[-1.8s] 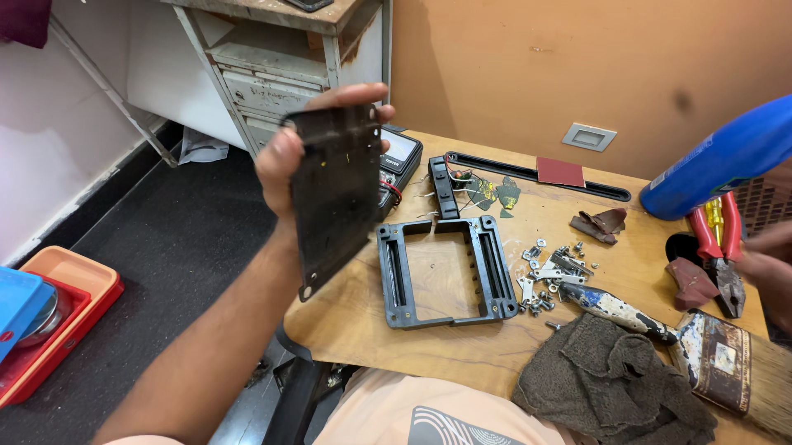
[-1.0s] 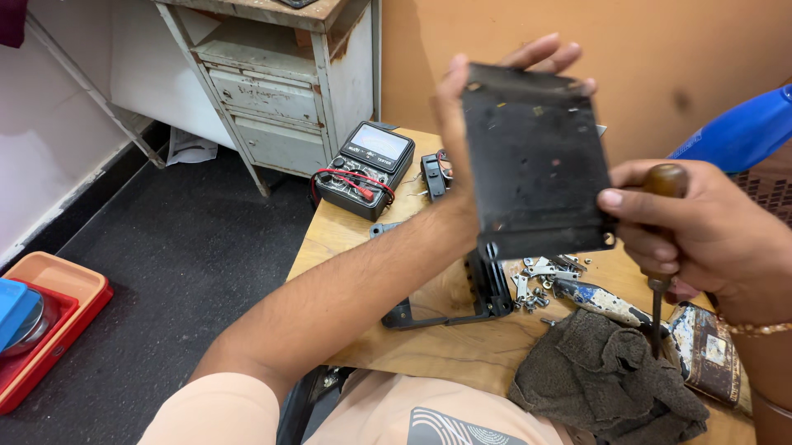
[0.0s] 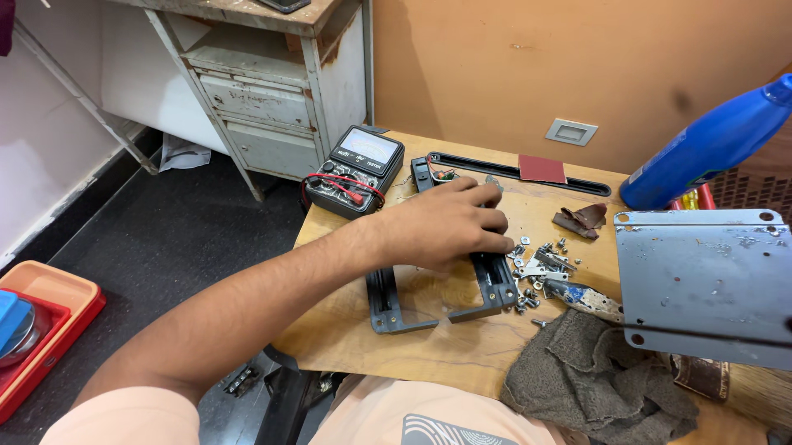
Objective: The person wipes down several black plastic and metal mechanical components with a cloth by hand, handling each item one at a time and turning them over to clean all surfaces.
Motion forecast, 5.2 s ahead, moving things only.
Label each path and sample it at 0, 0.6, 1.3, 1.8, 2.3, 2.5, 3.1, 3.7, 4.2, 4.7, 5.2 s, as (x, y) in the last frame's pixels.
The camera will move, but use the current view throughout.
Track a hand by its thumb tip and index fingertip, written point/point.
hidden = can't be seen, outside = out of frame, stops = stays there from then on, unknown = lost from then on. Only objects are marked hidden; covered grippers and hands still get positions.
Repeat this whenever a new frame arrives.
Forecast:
black square metal plate: (708, 284) (718, 284) (674, 283) (637, 242) stops
black ribbed plastic bracket: (490, 266) (472, 215) (434, 168) (422, 170) (411, 183) (404, 180) (383, 152) (440, 166) (452, 171) (478, 173) (522, 179)
grey-brown cloth: (594, 383) (594, 383) (594, 383) (594, 383) (594, 383) (594, 383) (594, 383) (569, 356) (647, 299) (726, 244) (532, 173)
left hand: (464, 256)/(507, 248) (445, 209)/(476, 168) (439, 191)/(433, 166) (417, 190)/(430, 167) (421, 196)/(427, 185) (419, 194)/(425, 189) (402, 172)/(410, 166) (442, 175)/(457, 177) (442, 183)/(472, 175) (463, 187)/(498, 177) (518, 192)/(527, 188)
right hand: (759, 292)/(749, 308) (775, 314)/(755, 328) (751, 299)/(744, 302) (666, 214)/(668, 204) (460, 170)/(453, 147) (464, 179)/(458, 155) (535, 183)/(534, 166) (581, 382)/(569, 365) (754, 260)/(761, 249) (605, 194)/(635, 134) (508, 147)/(546, 107)

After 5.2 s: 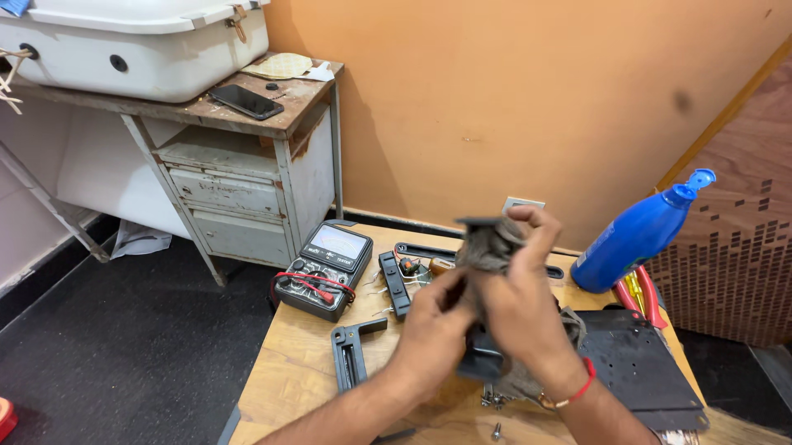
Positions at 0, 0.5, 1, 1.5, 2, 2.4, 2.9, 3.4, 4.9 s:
black ribbed plastic bracket: (485, 297) (506, 273) (532, 270) (595, 238) (640, 214) (634, 199) (629, 190) (602, 209) (574, 258)
grey-brown cloth: (495, 278) (536, 313) (535, 322) (544, 318) (516, 303) (587, 246) (594, 265) (580, 285) (549, 312)
left hand: (485, 290)/(494, 282) (522, 306)/(496, 252) (528, 315)/(479, 226) (521, 330)/(519, 329) (512, 286)/(533, 276) (626, 332)/(586, 245) (611, 369)/(589, 237) (606, 384)/(570, 240) (599, 322)/(538, 214)
right hand: (472, 252)/(502, 215) (519, 228)/(502, 220) (551, 235)/(522, 241) (627, 204)/(582, 213) (691, 179)/(646, 194) (692, 180)/(620, 193) (737, 176)/(627, 196) (676, 193)/(577, 212) (576, 262)/(530, 243)

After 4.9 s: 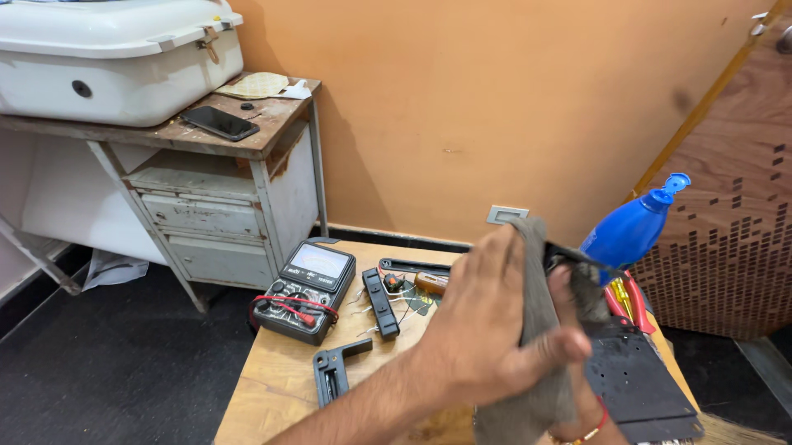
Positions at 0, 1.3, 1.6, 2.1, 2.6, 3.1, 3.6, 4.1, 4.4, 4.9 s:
black ribbed plastic bracket: (559, 272) (502, 292) (488, 289) (469, 307) (458, 317) (458, 327) (465, 340) (438, 348) (442, 360) (444, 346)
grey-brown cloth: (532, 334) (514, 286) (491, 283) (496, 314) (460, 311) (459, 309) (467, 322) (454, 335) (450, 349) (451, 335)
left hand: (580, 344)/(518, 232) (458, 221)/(466, 232) (450, 215)/(464, 224) (445, 228)/(475, 241) (422, 233)/(444, 241) (433, 237)/(450, 241) (434, 240)/(454, 257) (432, 252)/(457, 270) (448, 271)/(470, 281) (428, 261)/(442, 277)
right hand: (560, 277)/(516, 258) (583, 254)/(544, 245) (515, 301)/(503, 268) (549, 286)/(546, 272) (480, 320)/(473, 291) (470, 309)/(476, 282) (513, 317)/(510, 300) (480, 319)/(488, 298) (469, 339)/(471, 309) (480, 325)/(487, 294)

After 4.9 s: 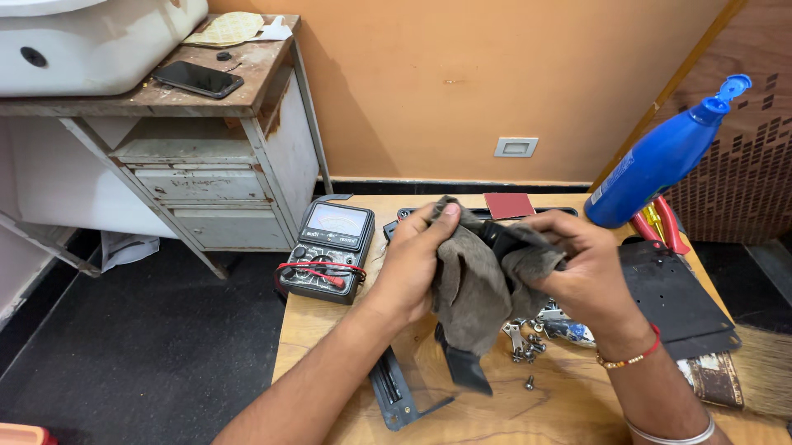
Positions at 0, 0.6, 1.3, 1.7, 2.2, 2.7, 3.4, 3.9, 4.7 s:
black ribbed plastic bracket: (476, 290) (506, 263) (499, 265) (512, 256) (531, 248) (494, 251) (509, 227) (497, 229) (503, 285)
grey-brown cloth: (483, 278) (496, 280) (518, 267) (491, 259) (488, 282) (471, 276) (476, 260) (456, 234) (418, 242)
left hand: (449, 204)/(465, 219) (516, 278)/(515, 271) (511, 282)/(478, 243) (507, 292)/(472, 245) (477, 237)/(487, 228) (454, 216)/(493, 222) (472, 225)/(481, 212) (511, 285)/(500, 223) (394, 170)/(443, 179)
right hand: (511, 265)/(515, 231) (535, 239)/(549, 212) (563, 246)/(558, 226) (500, 215)/(504, 214) (596, 166)/(523, 201) (525, 171)/(502, 179) (537, 196)/(511, 189) (500, 215)/(481, 206) (529, 239)/(466, 235)

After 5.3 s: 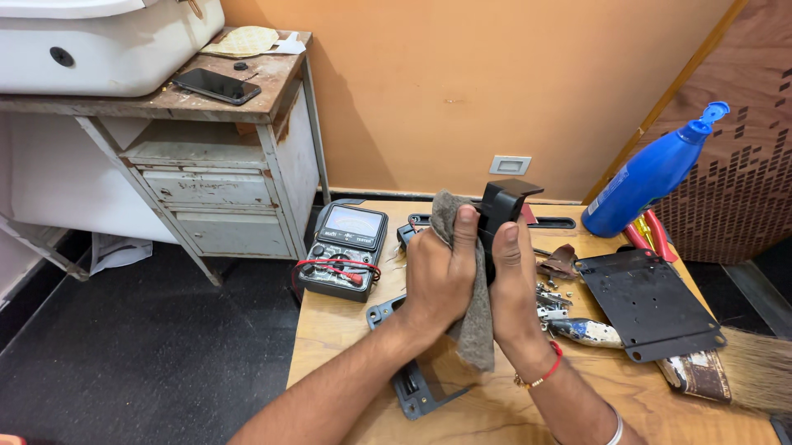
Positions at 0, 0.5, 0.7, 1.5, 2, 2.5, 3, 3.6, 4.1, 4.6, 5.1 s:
black ribbed plastic bracket: (497, 241) (541, 242) (550, 226) (548, 219) (536, 229) (546, 232) (575, 252) (496, 265) (506, 281) (509, 302) (516, 298)
grey-brown cloth: (468, 284) (441, 258) (484, 275) (502, 287) (497, 297) (470, 274) (399, 304) (486, 334) (458, 336) (453, 344) (446, 347)
left hand: (471, 212)/(476, 242) (431, 177)/(476, 197) (524, 245)/(505, 209) (545, 284)/(523, 240) (525, 267)/(524, 241) (457, 187)/(456, 196) (455, 226)/(449, 215) (502, 299)/(496, 280) (493, 256)/(473, 236) (442, 204)/(429, 204) (418, 344)/(433, 315)
right hand: (514, 226)/(479, 203) (607, 212)/(523, 190) (609, 214)/(543, 173) (580, 207)/(552, 187) (583, 203)/(522, 201) (608, 205)/(549, 185) (639, 222)/(569, 193) (520, 265)/(487, 252) (515, 273)/(500, 236) (523, 271)/(483, 264) (539, 274)/(500, 260)

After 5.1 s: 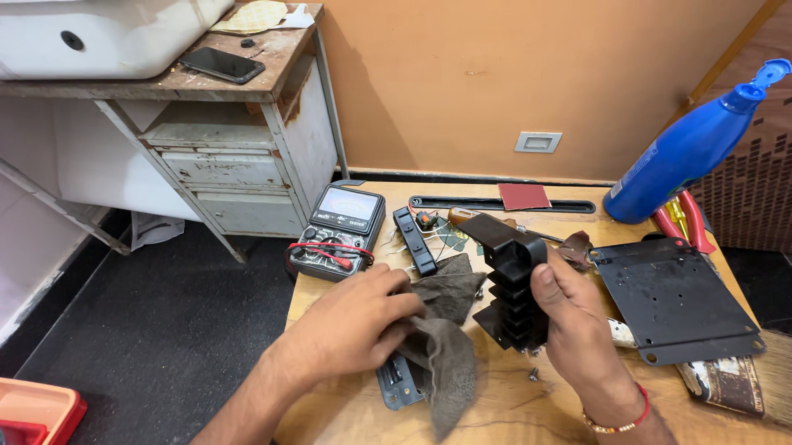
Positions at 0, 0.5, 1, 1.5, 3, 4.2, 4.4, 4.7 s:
black ribbed plastic bracket: (519, 290) (508, 271) (495, 269) (519, 274) (601, 278) (542, 392) (540, 384) (545, 380)
grey-brown cloth: (439, 340) (486, 321) (477, 316) (467, 306) (290, 267) (380, 378) stops
left hand: (408, 336)/(426, 306) (485, 287)/(475, 273) (454, 274)/(460, 241) (444, 259)/(450, 225) (287, 199)/(281, 181) (361, 370)/(382, 343) stops
right hand: (544, 265)/(504, 249) (521, 296)/(521, 234) (502, 284)/(500, 232) (544, 268)/(508, 239) (656, 247)/(601, 234) (526, 389)/(507, 369) (528, 382)/(519, 355) (550, 422)/(562, 373)

